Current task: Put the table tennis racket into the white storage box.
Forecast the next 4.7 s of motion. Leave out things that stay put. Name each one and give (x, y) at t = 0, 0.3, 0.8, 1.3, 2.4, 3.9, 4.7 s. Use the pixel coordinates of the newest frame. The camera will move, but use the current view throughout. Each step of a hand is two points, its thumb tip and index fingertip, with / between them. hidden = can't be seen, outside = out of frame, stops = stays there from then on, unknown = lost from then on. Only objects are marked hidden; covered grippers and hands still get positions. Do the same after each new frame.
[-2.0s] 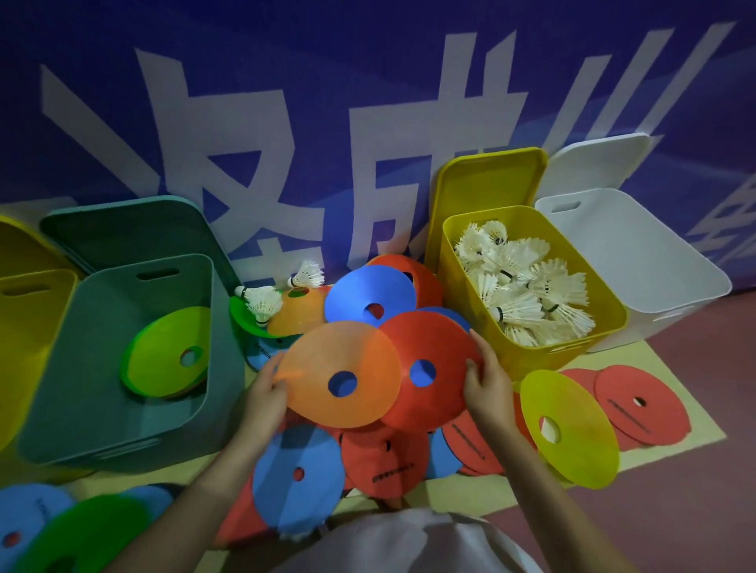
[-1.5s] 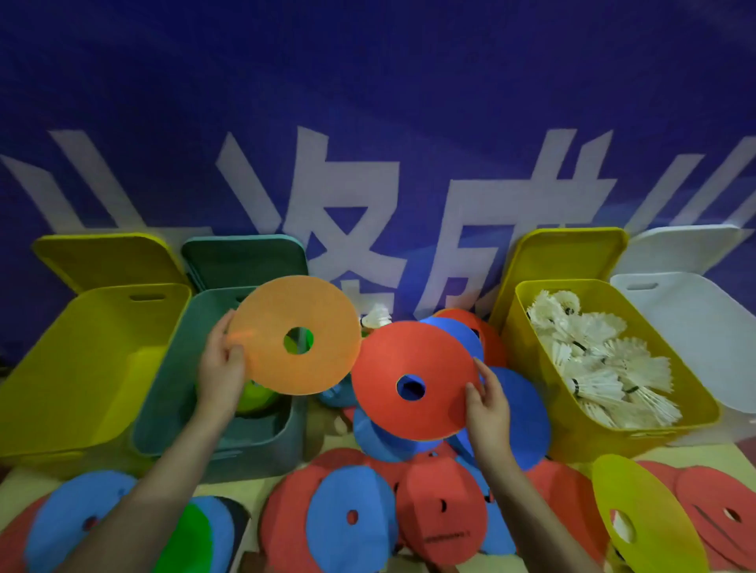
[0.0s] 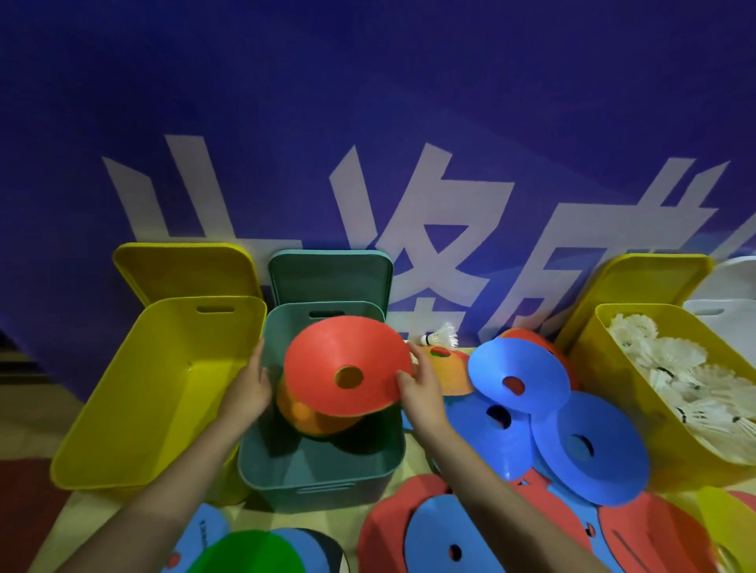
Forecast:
red disc cone: (348, 366) (322, 385) (321, 394) (318, 404) (318, 404) (318, 404) hidden
blue disc cone: (517, 375) (517, 375) (517, 375) (517, 375) (517, 360) (332, 386) (344, 360)
yellow disc cone: (731, 528) (731, 528) (731, 528) (731, 528) (752, 571) (439, 385) (352, 365)
left hand: (267, 368)/(262, 338) (263, 365)/(261, 340) (264, 366)/(259, 343) (436, 373)/(450, 363) (501, 385)/(481, 354) (290, 384)/(291, 351) (268, 384)/(261, 351)
right hand: (402, 375)/(404, 343) (352, 389)/(368, 357) (342, 400)/(358, 375) (559, 474)/(547, 462) outside (491, 420)/(493, 395) (406, 371)/(403, 336)

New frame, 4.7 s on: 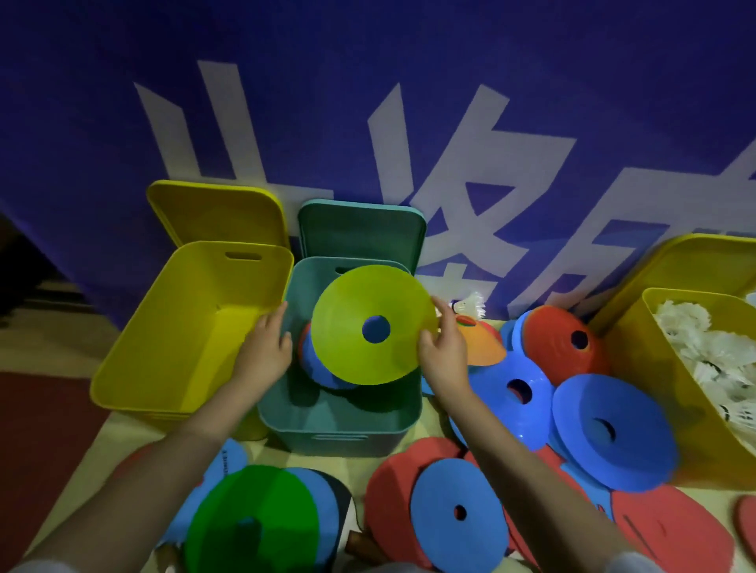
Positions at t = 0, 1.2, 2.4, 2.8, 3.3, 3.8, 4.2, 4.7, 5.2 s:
yellow disc cone: (374, 324) (354, 368) (354, 368) (354, 368) (354, 368) (354, 368) (354, 368) (354, 368) hidden
green disc cone: (252, 522) (252, 522) (370, 533) (439, 509) (464, 503) (467, 392) (346, 320) (352, 346) (332, 360)
blue disc cone: (513, 399) (513, 399) (504, 401) (504, 402) (518, 426) (541, 391) (471, 327) (455, 329) (383, 312)
left hand: (290, 334)/(286, 301) (300, 385)/(310, 365) (392, 506)/(372, 469) (440, 479)/(427, 466) (430, 476)/(430, 446) (402, 378)/(403, 336) (287, 327)/(276, 292) (324, 346)/(311, 310) (305, 310)/(296, 278)
right hand: (430, 334)/(430, 299) (463, 413)/(451, 400) (495, 430)/(510, 397) (483, 449)/(497, 385) (575, 425)/(550, 399) (582, 396)/(604, 368) (513, 358)/(515, 334) (499, 359)/(502, 331) (436, 313)/(441, 277)

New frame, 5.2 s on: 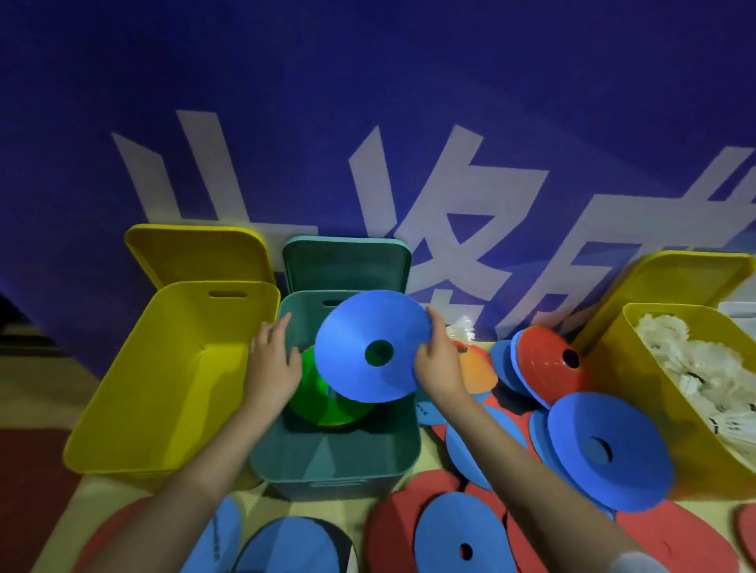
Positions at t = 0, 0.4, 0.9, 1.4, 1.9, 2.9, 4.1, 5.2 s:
blue disc cone: (373, 346) (330, 382) (338, 385) (338, 385) (338, 385) (338, 385) (338, 385) hidden
blue disc cone: (610, 450) (610, 450) (610, 450) (610, 450) (585, 444) (595, 454) (494, 376) (341, 359)
red-orange disc cone: (553, 364) (553, 364) (553, 364) (553, 364) (559, 363) (531, 390) (344, 333) (346, 342)
left hand: (293, 349)/(283, 316) (271, 380)/(267, 332) (305, 368)/(308, 339) (491, 444)/(496, 419) (552, 384)/(557, 362) (594, 383)/(542, 351) (294, 336)/(297, 303) (274, 363)/(272, 336)
right hand: (427, 344)/(429, 307) (352, 401)/(362, 378) (426, 391)/(417, 369) (638, 498)/(656, 503) (627, 483)/(618, 476) (645, 492)/(635, 489) (532, 420)/(531, 394) (383, 357)/(385, 324)

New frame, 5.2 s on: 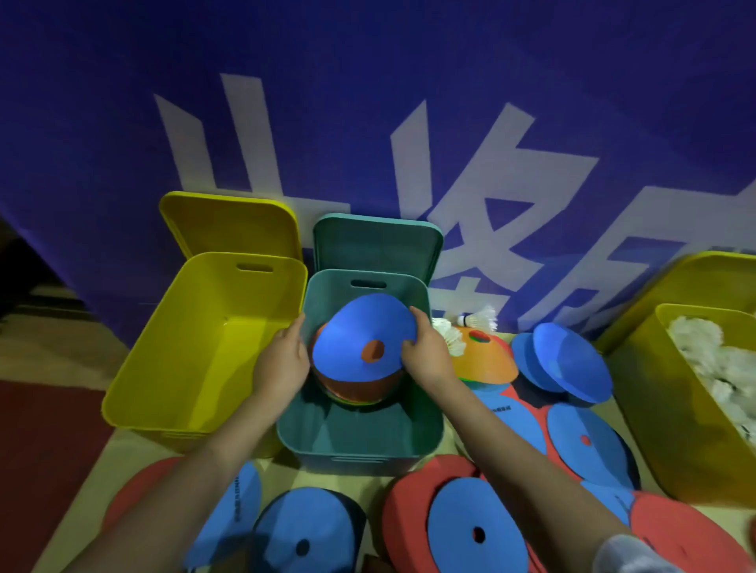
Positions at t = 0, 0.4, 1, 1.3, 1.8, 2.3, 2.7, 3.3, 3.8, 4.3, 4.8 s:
blue disc cone: (365, 339) (345, 368) (354, 359) stops
white shuttlecock: (480, 319) (480, 319) (480, 319) (480, 319) (472, 319) (529, 330) (683, 365) outside outside (726, 346) hidden
white shuttlecock: (452, 340) (452, 340) (452, 340) (451, 338) (450, 333) (486, 320) (623, 355) (726, 346) (704, 362) hidden hidden
left hand: (300, 338)/(298, 311) (294, 339)/(293, 310) (438, 331)/(439, 309) (480, 346)/(469, 317) (458, 346)/(450, 319) (500, 329)/(482, 303) (638, 358)/(620, 339) (752, 352)/(707, 324) (717, 369)/(701, 336) (706, 353)/(690, 332) (544, 363)/(534, 346)
right hand: (409, 340)/(411, 308) (363, 387)/(396, 349) (535, 389)/(528, 375) (535, 363)/(533, 352) (484, 322)/(490, 301) (554, 335)/(548, 317) (727, 380)/(725, 355) outside outside outside (674, 357)/(657, 341)

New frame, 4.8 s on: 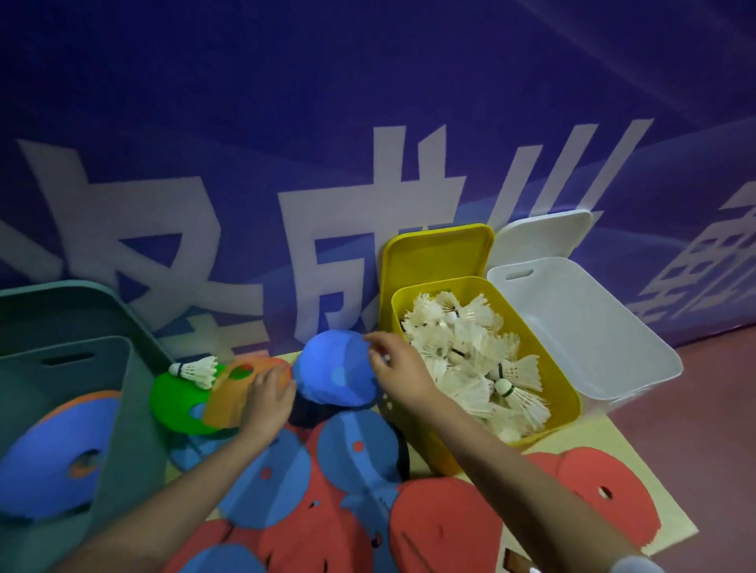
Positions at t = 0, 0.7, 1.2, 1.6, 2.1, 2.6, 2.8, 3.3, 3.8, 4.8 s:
orange disc cone: (240, 390) (253, 396) (276, 386) (264, 380) (281, 461) (293, 461) (267, 426) (40, 421) (80, 451) (93, 409)
blue disc cone: (339, 367) (345, 369) (346, 369) (354, 404) (372, 465) (377, 481) (362, 484) (238, 459) (190, 447) (30, 484)
left hand: (290, 386)/(286, 369) (229, 398)/(219, 402) (250, 402)/(244, 399) (243, 384)/(247, 362) (269, 488)/(273, 469) (255, 487)/(247, 457) (214, 455)/(209, 410) outside (26, 465)/(20, 432) outside
right hand: (372, 352)/(364, 338) (367, 393)/(375, 399) (373, 397)/(371, 393) (389, 425)/(389, 413) (419, 487)/(421, 455) (423, 502)/(429, 468) (414, 510)/(417, 474) (286, 494)/(293, 461) (240, 474)/(245, 444) (61, 496)/(85, 483)

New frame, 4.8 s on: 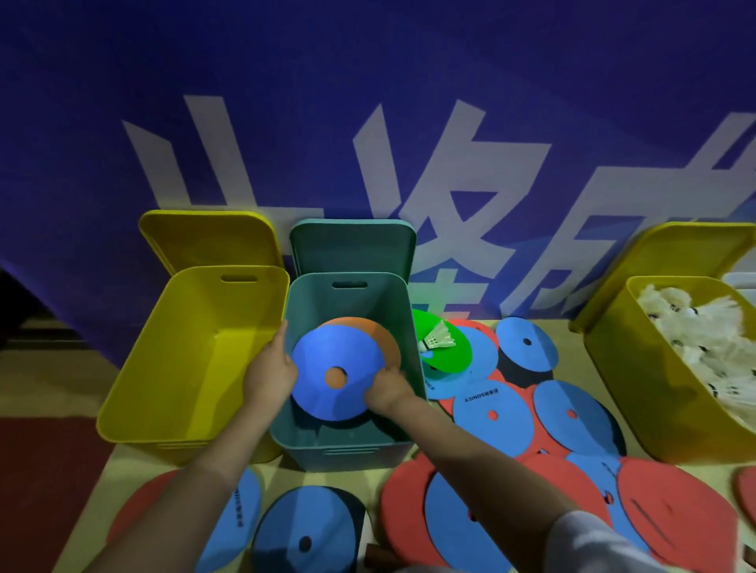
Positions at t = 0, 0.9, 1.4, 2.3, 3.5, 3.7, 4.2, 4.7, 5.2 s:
blue disc cone: (337, 372) (356, 358) (356, 358) (356, 358) (356, 358) (356, 358) hidden hidden hidden
green disc cone: (442, 345) (442, 345) (442, 345) (483, 334) (329, 347) (329, 347) (329, 347) hidden hidden
white shuttlecock: (437, 338) (437, 338) (446, 336) (428, 279) (443, 318) (591, 335) (753, 337) outside outside
left hand: (284, 356)/(280, 319) (488, 361)/(488, 337) (459, 342)/(447, 316) (451, 282)/(424, 261) (468, 315)/(434, 287) (620, 333)/(582, 302) outside/(747, 304) outside outside
right hand: (372, 385)/(376, 381) (552, 438)/(540, 427) (501, 377)/(493, 374) (525, 354)/(518, 339) (523, 354)/(513, 336) (687, 357)/(681, 340) outside outside outside

